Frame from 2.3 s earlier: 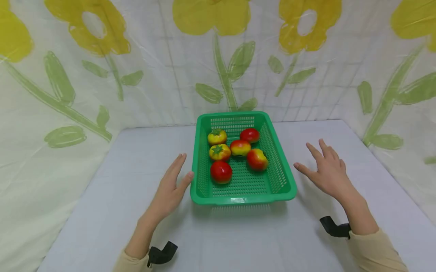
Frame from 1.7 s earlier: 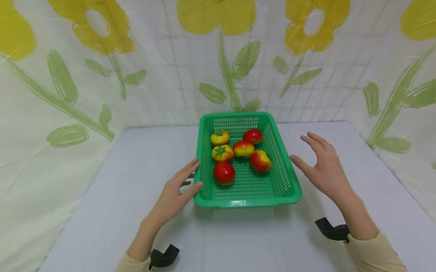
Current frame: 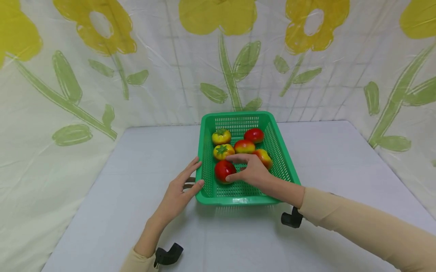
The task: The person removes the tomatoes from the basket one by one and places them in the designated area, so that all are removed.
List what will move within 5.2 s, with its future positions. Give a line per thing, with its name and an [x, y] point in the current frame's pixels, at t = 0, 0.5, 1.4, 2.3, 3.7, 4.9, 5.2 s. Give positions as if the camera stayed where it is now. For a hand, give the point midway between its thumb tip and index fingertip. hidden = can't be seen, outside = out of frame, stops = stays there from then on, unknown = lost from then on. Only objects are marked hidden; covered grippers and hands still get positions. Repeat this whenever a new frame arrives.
red and yellow tomato: [225, 172] [224, 172] [220, 185] [220, 187] [222, 179] [241, 158] [250, 156]
right hand: [223, 167] [223, 170] [219, 180] [217, 185] [217, 176] [236, 156] [245, 153]

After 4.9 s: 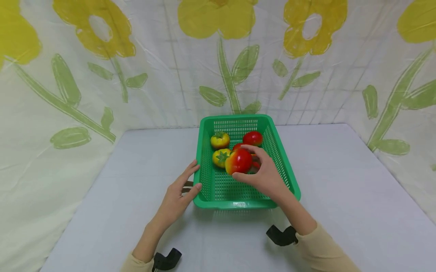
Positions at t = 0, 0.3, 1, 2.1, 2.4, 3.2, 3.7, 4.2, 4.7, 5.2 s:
red and yellow tomato: [239, 162] [248, 160] [259, 158] [271, 159] [284, 158] [307, 151] [311, 151] [305, 155] [302, 155] [301, 155]
right hand: [234, 160] [244, 157] [257, 154] [272, 156] [284, 155] [307, 149] [308, 150] [302, 155] stops

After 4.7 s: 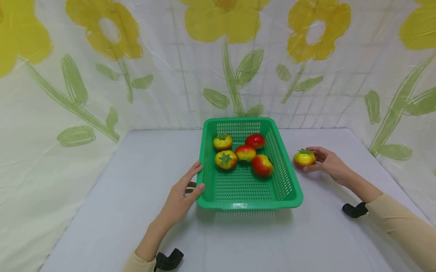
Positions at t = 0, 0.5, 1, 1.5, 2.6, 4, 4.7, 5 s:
right hand: [303, 158] [304, 157] [306, 158] [306, 158] [306, 157] [310, 152] [311, 143] [298, 133]

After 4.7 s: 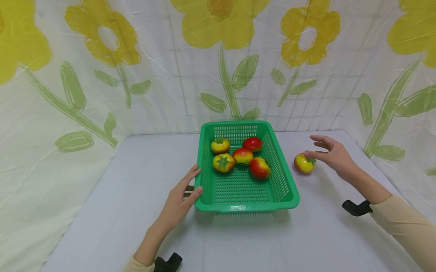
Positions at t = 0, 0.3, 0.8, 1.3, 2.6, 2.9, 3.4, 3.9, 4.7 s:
right hand: [306, 145] [293, 136] [255, 127] [224, 135] [222, 153] [222, 154] [222, 157] [223, 158] [220, 161]

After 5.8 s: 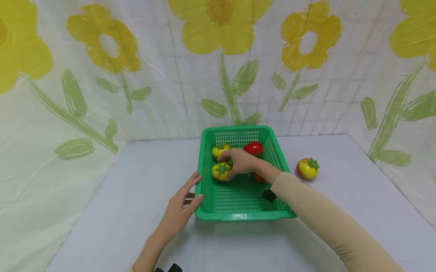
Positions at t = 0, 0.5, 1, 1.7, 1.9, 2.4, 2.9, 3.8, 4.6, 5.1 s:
red and yellow tomato: [222, 172] [222, 169] [222, 164] [222, 162] [222, 162] [223, 161] [223, 158] [224, 154] [239, 146] [258, 148]
right hand: [219, 170] [219, 167] [219, 163] [218, 163] [219, 162] [219, 161] [219, 158] [218, 154] [237, 146] [256, 147]

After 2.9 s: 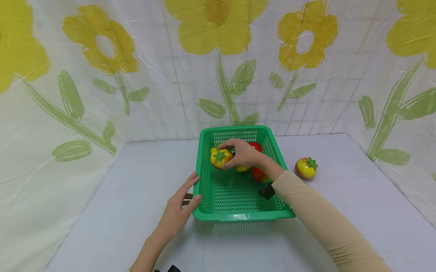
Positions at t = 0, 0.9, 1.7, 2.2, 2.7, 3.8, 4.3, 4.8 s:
red and yellow tomato: [221, 158] [222, 154] [237, 146] [256, 147] [272, 158] [295, 161] [316, 157] [327, 155]
right hand: [217, 159] [217, 154] [235, 146] [253, 147] [271, 157] [295, 161] [315, 157] [325, 154]

